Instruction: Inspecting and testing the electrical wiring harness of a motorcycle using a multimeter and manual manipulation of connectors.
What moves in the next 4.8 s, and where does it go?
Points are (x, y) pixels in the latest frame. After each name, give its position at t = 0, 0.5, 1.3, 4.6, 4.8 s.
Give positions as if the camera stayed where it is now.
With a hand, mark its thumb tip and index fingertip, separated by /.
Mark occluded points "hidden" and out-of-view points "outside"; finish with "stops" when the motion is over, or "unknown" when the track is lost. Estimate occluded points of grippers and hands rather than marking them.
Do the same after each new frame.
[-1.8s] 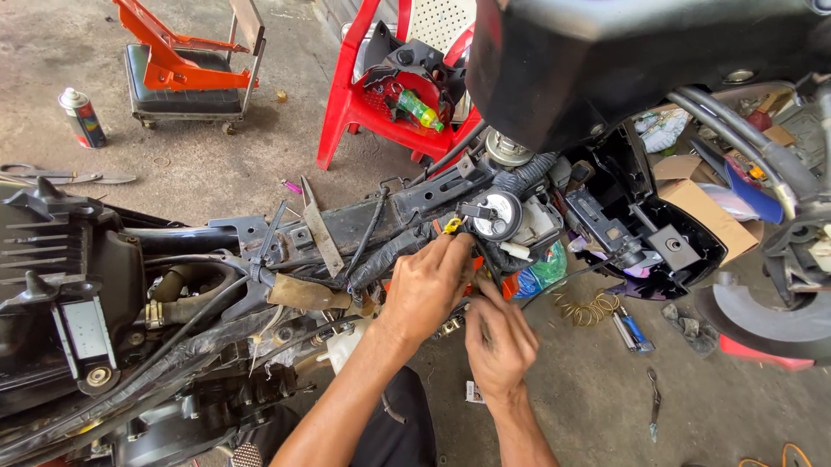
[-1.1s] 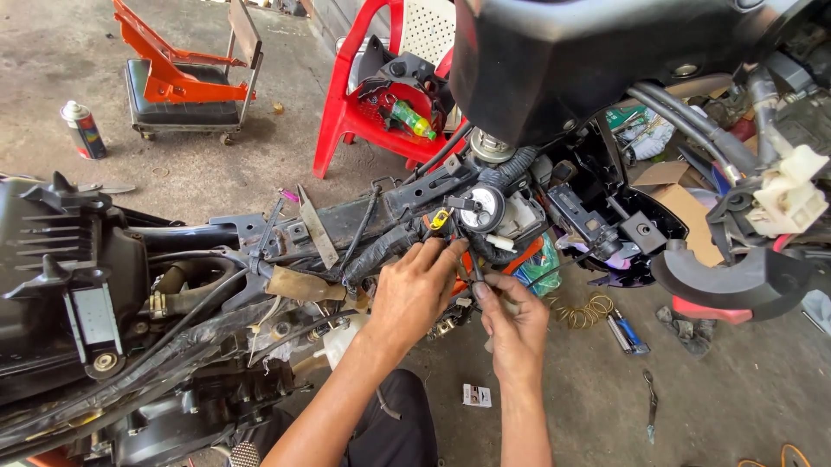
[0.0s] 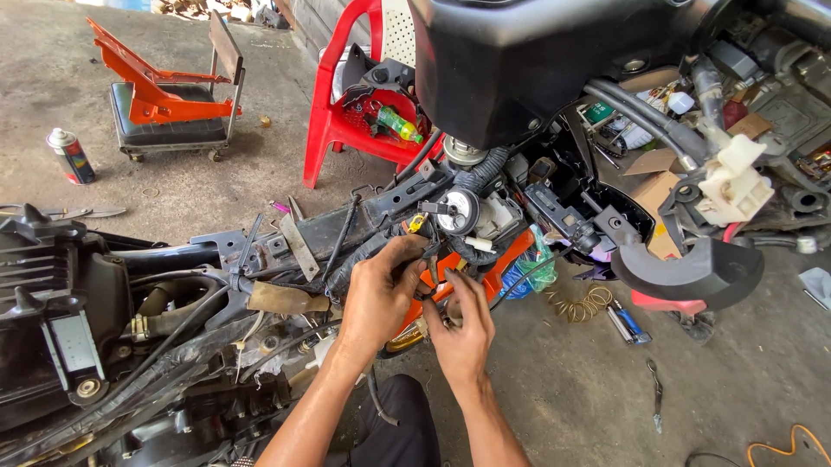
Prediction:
red wire with bullet connector: (430, 270) (434, 259) hidden (446, 257) (446, 257)
left hand: (422, 262)/(425, 242) (424, 277)/(428, 264) (432, 252)/(434, 244) outside unknown
right hand: (430, 298)/(447, 275) (481, 262)/(472, 257) (471, 275)/(481, 258) unknown

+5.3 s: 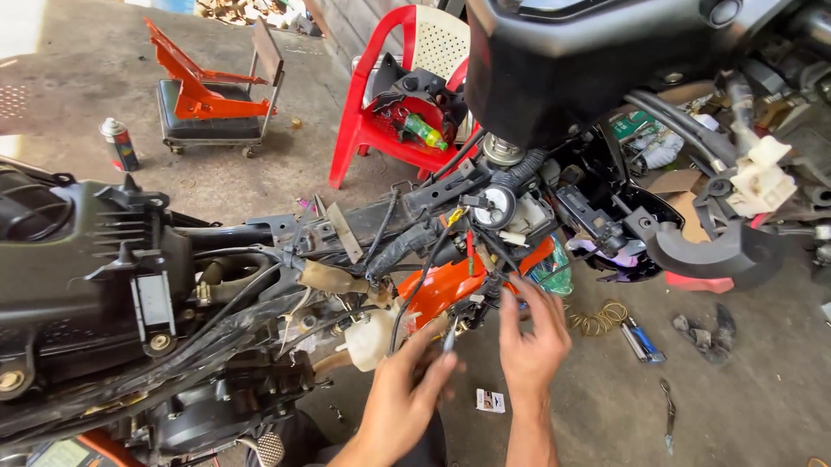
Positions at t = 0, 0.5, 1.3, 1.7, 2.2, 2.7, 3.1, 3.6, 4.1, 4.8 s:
black multimeter probe: (449, 340) (471, 307) (473, 305) (472, 305) (474, 303) (474, 300) (470, 296) (469, 300) (475, 289) (464, 298)
left hand: (451, 359)/(450, 324) (470, 323)/(469, 294) (472, 323)/(468, 300) (471, 323)/(467, 299) (471, 319)/(472, 296) (473, 311)/(478, 291) (468, 309)/(467, 287) (470, 308)/(483, 299) (475, 289)/(478, 295) (466, 307)/(468, 297)
right hand: (508, 292)/(513, 280) (490, 272)/(476, 276) (484, 288)/(484, 261) (480, 290)/(483, 264) (480, 290)/(479, 267) (485, 291)/(485, 265) (484, 288)/(476, 273) (486, 292)/(492, 271) (488, 294)/(482, 281) (468, 294)/(482, 270)

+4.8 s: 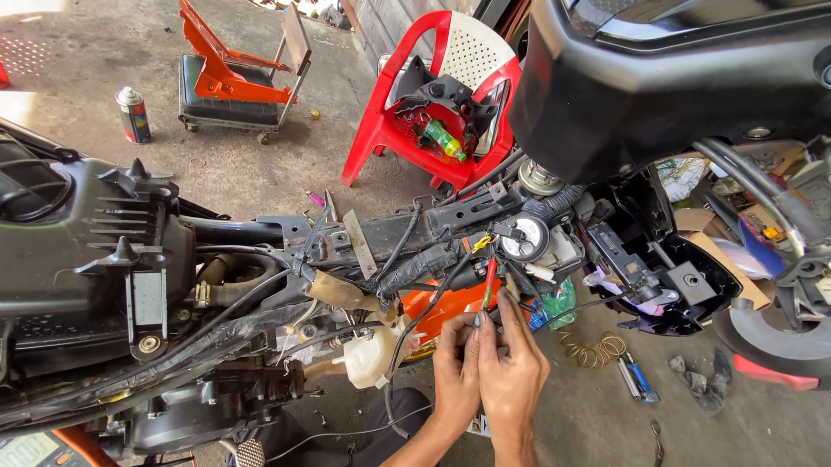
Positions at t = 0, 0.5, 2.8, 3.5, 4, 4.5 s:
left hand: (479, 333)/(481, 322) (481, 325)/(484, 322) outside/(369, 455) outside outside outside
right hand: (482, 320)/(500, 296) (495, 311)/(495, 288) outside outside outside outside

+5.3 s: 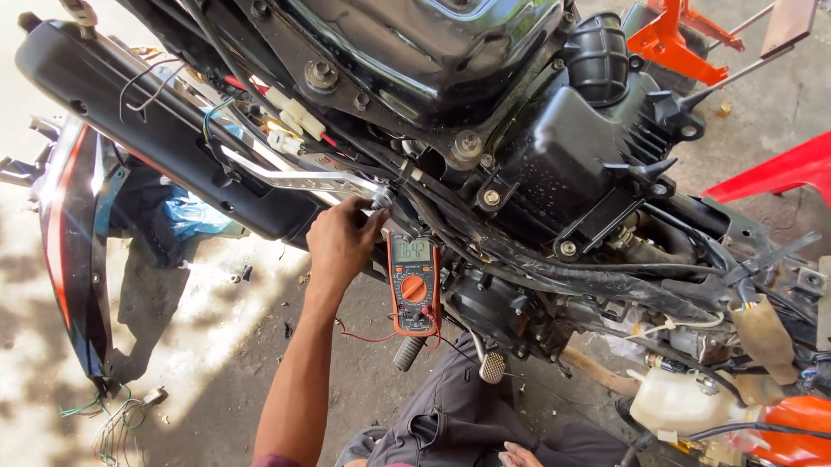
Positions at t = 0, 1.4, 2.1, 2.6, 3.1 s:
right hand: (504, 458)/(511, 439) outside outside outside outside

